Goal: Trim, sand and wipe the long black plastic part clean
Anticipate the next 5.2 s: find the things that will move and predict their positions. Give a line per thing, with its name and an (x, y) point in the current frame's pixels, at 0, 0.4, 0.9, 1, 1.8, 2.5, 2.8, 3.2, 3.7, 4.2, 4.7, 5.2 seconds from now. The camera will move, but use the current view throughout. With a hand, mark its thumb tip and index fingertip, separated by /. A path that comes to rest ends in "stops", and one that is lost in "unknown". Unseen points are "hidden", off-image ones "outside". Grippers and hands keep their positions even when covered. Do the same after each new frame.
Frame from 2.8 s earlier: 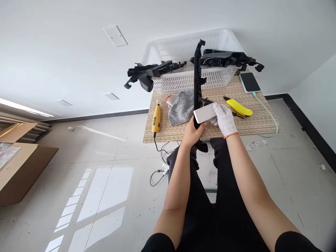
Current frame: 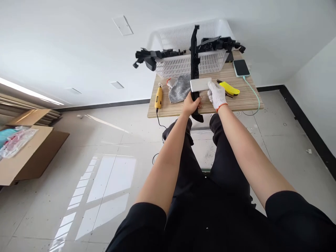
long black plastic part: (195, 71) (195, 73) (196, 71) (197, 71) (194, 73) (194, 69) (194, 69) (191, 71) (191, 71) (192, 72) (185, 73) (186, 75)
white and gray sanding block: hidden hidden (200, 82) (202, 82) (200, 86) (202, 81) (204, 75) (195, 84) (193, 88) (197, 88) (197, 85) (194, 87)
left hand: (202, 97)/(198, 96) (202, 98)/(198, 99) (203, 98)/(199, 103) (203, 99)/(199, 103) (201, 99)/(201, 101) (202, 100)/(201, 103) (201, 100)/(201, 101) (200, 98)/(199, 102) (201, 98)/(198, 103) (201, 99)/(198, 103) (198, 97)/(197, 100) (198, 97)/(196, 99)

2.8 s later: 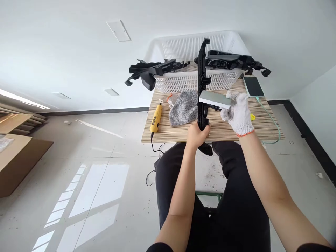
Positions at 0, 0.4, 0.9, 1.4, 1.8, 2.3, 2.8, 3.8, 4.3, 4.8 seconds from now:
long black plastic part: (202, 90) (199, 92) (198, 93) (200, 93) (192, 94) (192, 97) (192, 88) (189, 86) (192, 83) (188, 82)
white and gray sanding block: (216, 100) (203, 108) (201, 114) (205, 113) (205, 109) (202, 112) (198, 114) (199, 117) (198, 107) (192, 108)
left hand: (209, 126)/(208, 126) (208, 123)/(206, 127) (209, 123)/(205, 129) (209, 125)/(206, 129) (206, 123)/(204, 126) (206, 123)/(202, 124) (206, 125)/(203, 121) (204, 126)/(202, 121) (206, 130)/(206, 123) (209, 133)/(208, 127)
right hand: (233, 93)/(227, 98) (212, 106)/(210, 97) (209, 103)/(203, 99) (215, 99)/(208, 95) (216, 105)/(209, 97) unknown

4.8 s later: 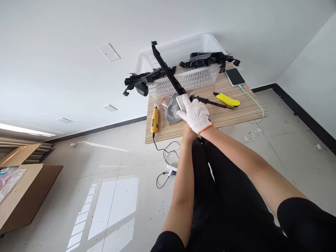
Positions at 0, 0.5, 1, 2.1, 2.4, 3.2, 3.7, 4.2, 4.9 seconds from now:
long black plastic part: (174, 82) (178, 79) hidden (159, 144) (202, 137) (218, 137) (219, 142) (221, 146) (223, 148)
white and gray sanding block: (182, 103) (185, 95) (183, 94) (171, 139) (187, 136) (207, 132) (209, 136) (212, 136) (209, 140)
right hand: (175, 111)/(185, 94) (180, 101)/(189, 87) (185, 105)/(180, 82) (176, 135)/(153, 130) unknown

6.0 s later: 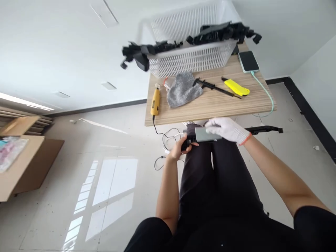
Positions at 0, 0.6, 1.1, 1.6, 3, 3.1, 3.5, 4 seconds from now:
long black plastic part: (225, 137) (220, 135) (212, 115) (181, 77) (175, 51) (176, 51) (181, 54) (183, 58)
white and gray sanding block: (207, 134) (214, 129) (217, 123) (221, 118) (207, 101) (203, 103) stops
left hand: (187, 132)/(195, 145) (185, 135)/(197, 145) (167, 147)/(183, 147) (186, 118)/(192, 110) (183, 90)/(187, 90) (185, 90)/(189, 89) (187, 92)/(194, 93) (189, 92)/(196, 93)
right hand: (206, 129)/(206, 127) (215, 127)/(215, 122) unknown

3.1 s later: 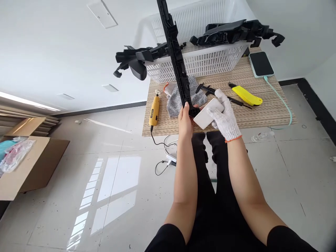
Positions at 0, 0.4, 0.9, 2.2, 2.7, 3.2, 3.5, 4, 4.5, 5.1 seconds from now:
long black plastic part: (176, 56) (183, 59) (185, 63) (186, 58) (187, 51) (186, 53) (182, 57) (174, 57) (177, 55) (174, 59)
white and gray sanding block: (207, 114) (207, 111) (207, 115) (209, 108) (211, 113) (213, 109) (216, 106) (215, 106) (215, 104) (218, 102)
left hand: (186, 100)/(191, 98) (189, 102)/(197, 102) (191, 102)/(199, 102) (183, 99)/(196, 100) (196, 102)/(198, 99) (194, 101)/(200, 101) (198, 104)/(198, 103) (197, 102)/(198, 101) (200, 104)/(199, 102) (205, 109)/(197, 99)
right hand: (209, 105)/(217, 89) (207, 110)/(212, 91) (209, 112)/(212, 95) (215, 105)/(216, 95) (217, 105)/(217, 98) unknown

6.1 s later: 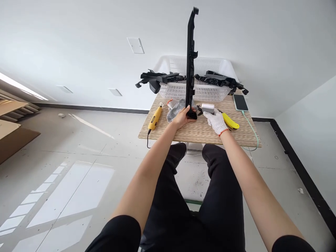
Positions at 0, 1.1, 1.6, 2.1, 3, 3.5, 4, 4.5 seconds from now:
long black plastic part: (191, 64) (187, 67) (189, 67) (189, 68) (189, 70) (185, 69) (181, 71) (190, 71)
white and gray sanding block: (208, 108) (198, 116) (198, 116) (196, 117) (197, 117) (198, 114) (206, 109) (205, 106)
left hand: (190, 105)/(193, 108) (188, 105)/(193, 106) (188, 105)/(194, 108) (189, 105)/(194, 108) (189, 105)/(194, 108) (189, 105)/(195, 108) (195, 114)/(194, 109) (188, 105)/(194, 109)
right hand: (202, 112)/(205, 111) (200, 116)/(204, 109) (201, 115)/(202, 109) (200, 116)/(201, 111) (200, 116)/(201, 112) (201, 114)/(203, 112) (212, 104)/(212, 110) (211, 107)/(212, 106)

